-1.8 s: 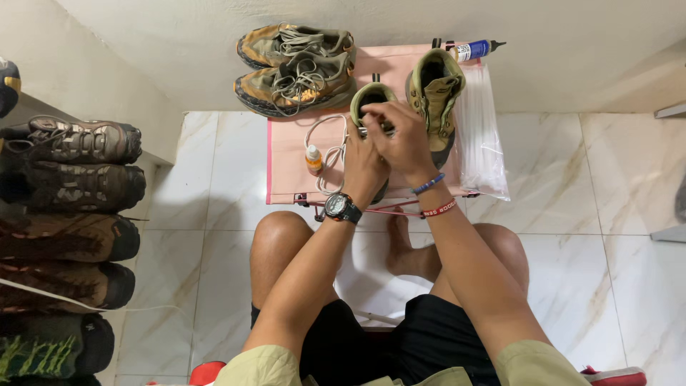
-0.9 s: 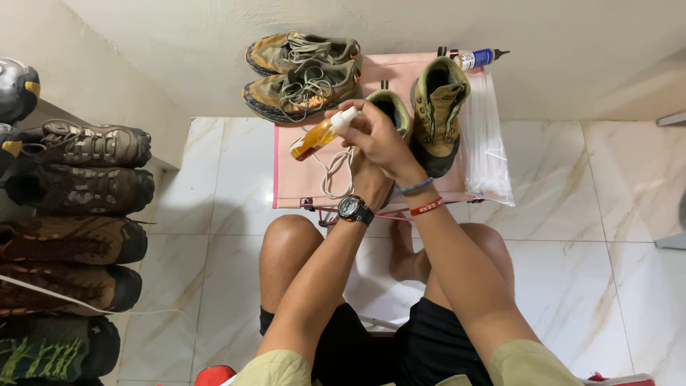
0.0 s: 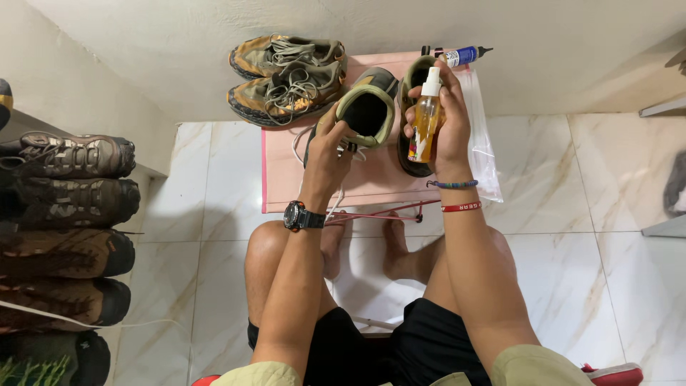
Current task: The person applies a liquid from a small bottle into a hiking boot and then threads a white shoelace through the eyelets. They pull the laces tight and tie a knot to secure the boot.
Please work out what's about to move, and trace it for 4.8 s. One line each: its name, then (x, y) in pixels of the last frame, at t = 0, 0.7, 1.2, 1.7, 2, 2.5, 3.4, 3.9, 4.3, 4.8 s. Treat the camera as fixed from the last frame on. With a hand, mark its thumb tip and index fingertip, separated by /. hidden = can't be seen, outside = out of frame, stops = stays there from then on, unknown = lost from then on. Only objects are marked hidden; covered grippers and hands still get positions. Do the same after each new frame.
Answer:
small spray bottle of amber liquid: (426, 118) (398, 113) (393, 121) (405, 129) (413, 126) (389, 111) (387, 114) stops
tan hiking boot with white laces: (359, 120) (354, 133) (360, 135) (351, 140) (347, 130) (341, 121) (348, 131) stops
left hand: (343, 152)/(352, 139) (352, 141)/(350, 130) (365, 146)/(359, 132) (349, 140)/(342, 128) (314, 117)/(312, 115) (342, 135)/(336, 127) (354, 141)/(348, 134) stops
right hand: (443, 88)/(436, 64) (389, 122)/(394, 81) (390, 138)/(383, 98) (391, 128)/(399, 91) (393, 118)/(410, 82) (391, 114)/(382, 95) (386, 119)/(379, 106) (383, 116)/(375, 100) (381, 119)/(374, 103) (380, 117)/(369, 99)

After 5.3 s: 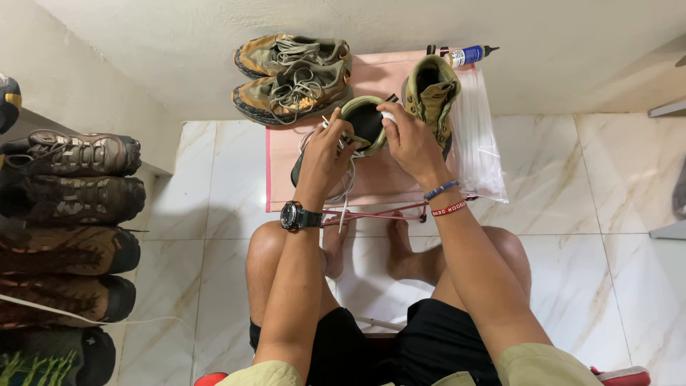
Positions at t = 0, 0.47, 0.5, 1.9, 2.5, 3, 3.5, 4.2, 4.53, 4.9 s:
small spray bottle of amber liquid: (388, 117) (407, 122) (407, 122) (403, 154) (406, 143) (399, 136) (403, 130) (296, 138) (279, 154) (273, 155)
tan hiking boot with white laces: (353, 133) (339, 131) (336, 131) (372, 114) (375, 98) (376, 81) (379, 84) (379, 92) stops
loose white shoelace: (347, 182) (347, 182) (347, 182) (347, 182) (347, 182) (347, 182) (347, 182) (347, 182) (326, 171) (326, 174)
left hand: (361, 142)/(354, 136) (337, 122)/(325, 119) (336, 121)/(323, 119) (370, 159)/(348, 139) (393, 153)/(353, 118) (376, 132)/(347, 108) (374, 140)/(358, 120) (313, 161)/(302, 140) (294, 166)/(282, 151) (284, 167)/(275, 151)
right hand: (385, 120)/(377, 108) (404, 106)/(405, 94) (405, 106)/(406, 97) (366, 137)/(383, 126) (382, 120)/(395, 123) (378, 127)/(381, 102) (382, 120)/(383, 114) (350, 156)/(341, 148) (351, 210)/(341, 200) (347, 208)/(343, 200)

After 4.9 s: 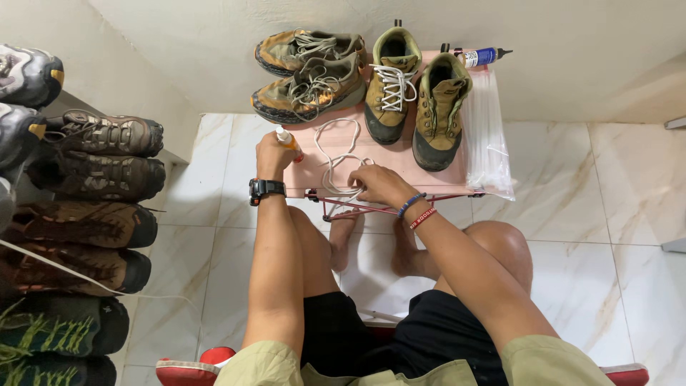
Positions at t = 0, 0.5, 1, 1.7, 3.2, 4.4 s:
loose white shoelace: (339, 161) (343, 162) (377, 145) (391, 117) (408, 135) (397, 156)
left hand: (298, 156)/(290, 140) (309, 148)/(289, 126) (361, 139)/(364, 113) (372, 123)/(375, 117) (356, 103)/(390, 121) (387, 131)/(368, 124)
right hand: (357, 197)/(353, 189) (364, 190)/(365, 188) (379, 139)/(374, 141) (399, 105)/(395, 104) (408, 123)/(400, 123) (434, 114)/(476, 100)

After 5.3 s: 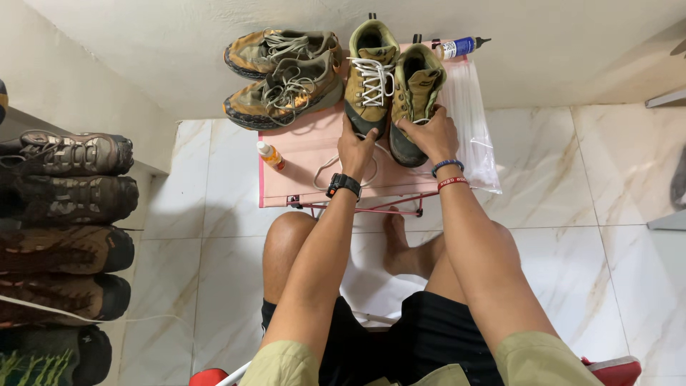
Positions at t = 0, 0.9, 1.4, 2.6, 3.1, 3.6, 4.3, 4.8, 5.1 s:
tan hiking boot with white laces: (370, 80) (368, 77) (370, 68) stops
tan hiking boot without laces: (415, 104) (416, 103) (419, 104) (407, 124) stops
left hand: (377, 127)/(347, 110) (372, 116)/(365, 133) (372, 108)/(361, 125) (350, 128)/(351, 120) (351, 121)/(356, 109) (374, 136)/(380, 128) (380, 117)/(385, 108) (384, 126)/(391, 117) (386, 123)/(389, 112)
right hand: (396, 121)/(435, 109) (398, 121)/(436, 110) (399, 117)/(439, 112) (415, 144)/(426, 161) (424, 134)/(420, 124) (423, 147)/(428, 140) (382, 118)/(384, 116) (382, 127)/(388, 127) (386, 125)/(387, 129)

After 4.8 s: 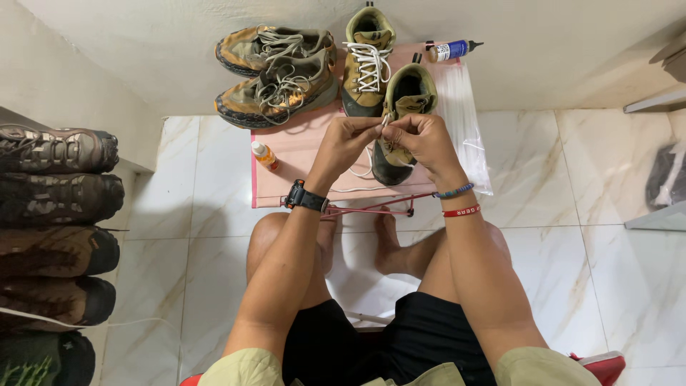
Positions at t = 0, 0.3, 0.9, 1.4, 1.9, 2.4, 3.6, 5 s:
loose white shoelace: (370, 155) (371, 155) (369, 155) (371, 161) (374, 150) (374, 145) (382, 132) (419, 103)
right hand: (381, 127)/(386, 127) (385, 125)/(386, 128) (383, 119)/(386, 109) (388, 117)/(385, 113) (401, 105)/(397, 111) (409, 101)/(402, 92) (395, 107)/(389, 110) (476, 81)/(463, 97)

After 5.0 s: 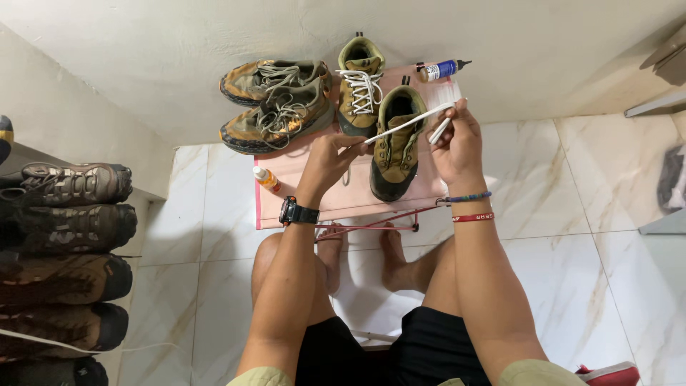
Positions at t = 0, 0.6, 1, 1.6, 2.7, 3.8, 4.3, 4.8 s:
loose white shoelace: (407, 123) (422, 119) (399, 130) (405, 118) (404, 126) (409, 120) (376, 149) (372, 131)
left hand: (366, 145)/(369, 138) (337, 155)/(342, 154) (391, 166)/(376, 106) (368, 131)/(374, 137) (359, 135)/(362, 140) (362, 136)/(365, 149) (328, 117)/(340, 130) (300, 121)/(315, 124)
right hand: (460, 100)/(449, 115) (510, 98)/(496, 107) (433, 109)/(421, 129) (463, 100)/(450, 111) (436, 150)/(436, 114) (459, 100)/(454, 120) (409, 131)/(428, 135) (436, 128)/(442, 114)

